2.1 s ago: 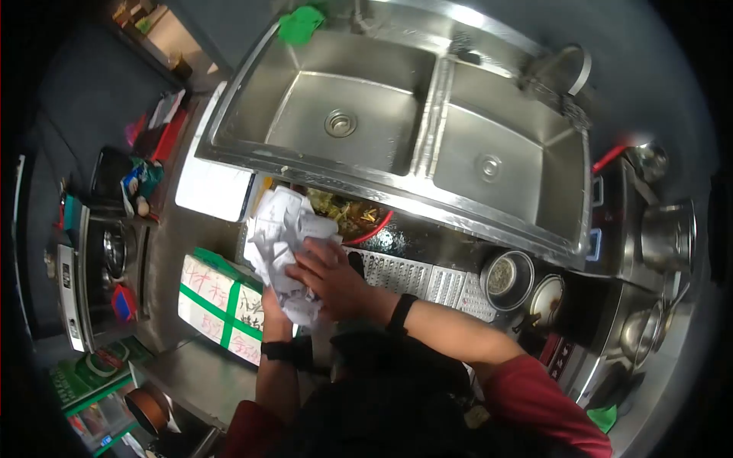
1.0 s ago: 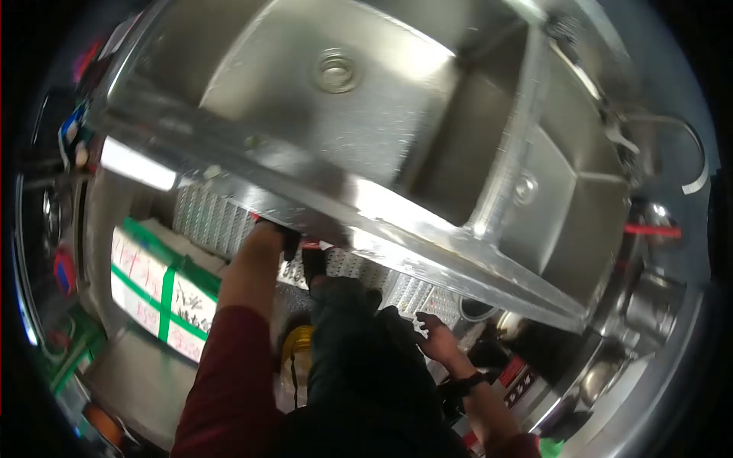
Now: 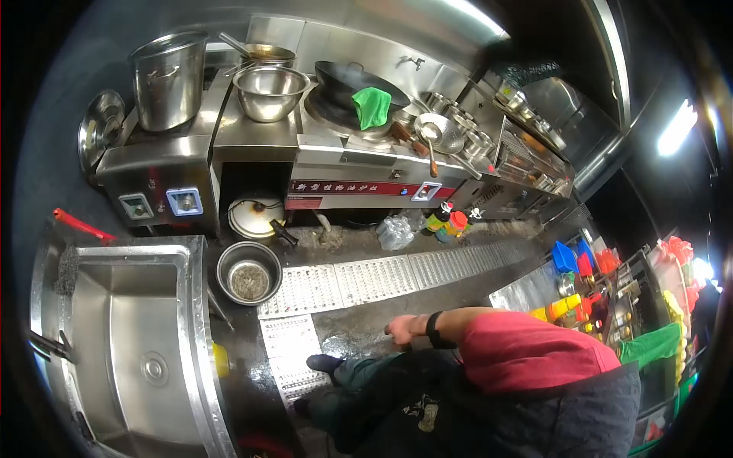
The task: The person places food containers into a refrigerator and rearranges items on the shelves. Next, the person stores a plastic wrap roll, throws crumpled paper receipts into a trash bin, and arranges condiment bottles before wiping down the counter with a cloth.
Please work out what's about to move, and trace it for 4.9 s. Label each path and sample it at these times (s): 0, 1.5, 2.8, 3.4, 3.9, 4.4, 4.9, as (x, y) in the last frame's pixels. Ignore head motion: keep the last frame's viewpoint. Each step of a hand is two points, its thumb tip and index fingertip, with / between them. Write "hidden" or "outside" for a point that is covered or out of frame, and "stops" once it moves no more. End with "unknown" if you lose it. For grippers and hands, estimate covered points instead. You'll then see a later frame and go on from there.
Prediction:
small steel bowl: hidden hidden (567, 281) (551, 285) (563, 292) hidden hidden
left hand: (279, 390)/(279, 388) (361, 179)/(360, 179) (536, 192)/(535, 195) (565, 230)/(566, 234) (564, 255)/(563, 259) (559, 256)/(558, 262) (557, 285)/(558, 294)
right hand: (397, 340)/(388, 336) (432, 181)/(422, 181) (557, 277)/(558, 279) (550, 288)/(549, 290) (560, 277)/(561, 282) (556, 414)/(559, 419) (528, 390)/(535, 397)

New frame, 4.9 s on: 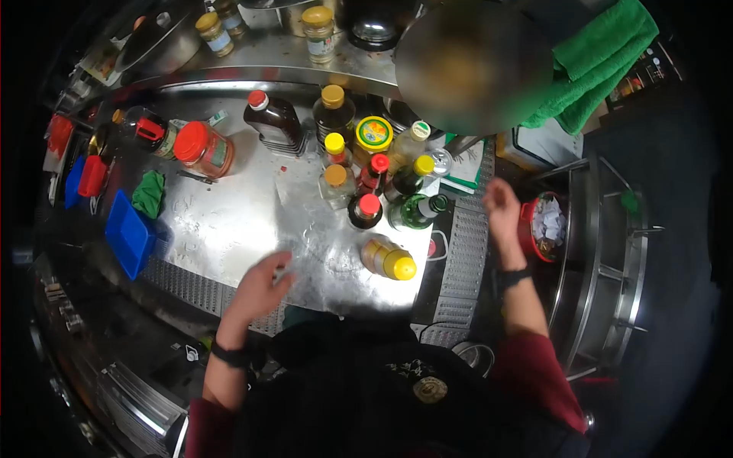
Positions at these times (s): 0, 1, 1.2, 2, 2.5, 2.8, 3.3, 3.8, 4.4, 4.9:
yellow bottle with yellow cap: (387, 260) (383, 241) (379, 242) (367, 231) (355, 231) stops
clear bottle with orange cap: (336, 185) (330, 192) (325, 202) (332, 222) (320, 221) stops
dark square bottle with red cap: (275, 123) (275, 123) (275, 123) (275, 123) (275, 123) (263, 124) (215, 127) (185, 231) (157, 245) (151, 224)
green cloth: (596, 64) (596, 64) (596, 64) (596, 64) (596, 64) (596, 64) (596, 64) (596, 64) hidden (248, 230)
left hand: (292, 277)/(287, 254) (335, 210)/(320, 186) (330, 221)/(315, 196) (337, 244)/(322, 216) (263, 143)/(241, 114) (268, 142)/(258, 131) (229, 143)/(218, 137) (191, 245)/(181, 228) (166, 257)/(159, 250) (161, 241)/(154, 231)
right hand: (483, 198)/(488, 182) (368, 255)/(399, 241) (364, 255)/(396, 239) (354, 246)/(382, 233) (367, 279)/(398, 259) (364, 301)/(385, 283) (320, 302)/(326, 287) (621, 121)/(638, 104) unknown

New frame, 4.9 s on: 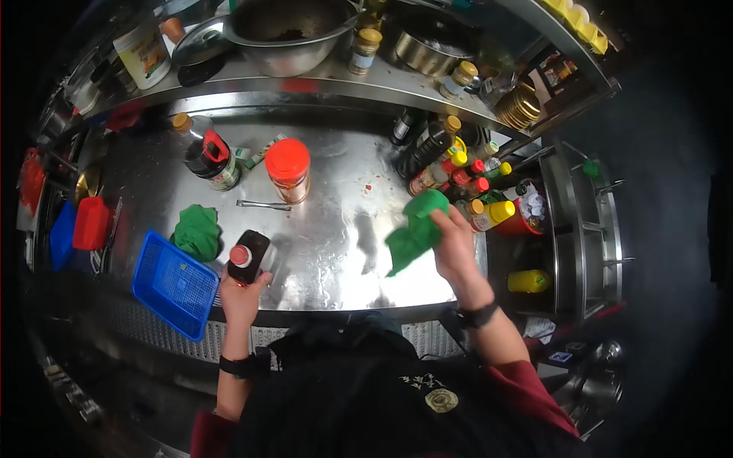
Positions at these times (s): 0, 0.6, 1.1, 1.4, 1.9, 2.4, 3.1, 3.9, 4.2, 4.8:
green cloth: (416, 230) (361, 143) (213, 216) (170, 322) (224, 354) (252, 300) (268, 292) (261, 294) (258, 294) (253, 290)
green cloth: (197, 231) (197, 231) (197, 231) (197, 231) (194, 235) (326, 143) (372, 144) (366, 176) (362, 145) (457, 280)
left hand: (268, 276)/(253, 267) (251, 289)/(233, 265) (195, 246)/(172, 205) (154, 334)/(156, 306) (211, 347)/(201, 325) (263, 290)/(225, 255) (271, 276)/(256, 261) (263, 278)/(247, 254) (264, 277)/(249, 263) (257, 276)/(249, 259)
right hand: (434, 209)/(428, 200) (376, 130)/(378, 119) (214, 183)/(183, 155) (193, 221)/(177, 203) (197, 232)/(190, 225) (337, 149)/(340, 125) (359, 159)/(361, 146) (367, 188)/(366, 173) (355, 162)/(357, 152) (460, 283)/(466, 274)

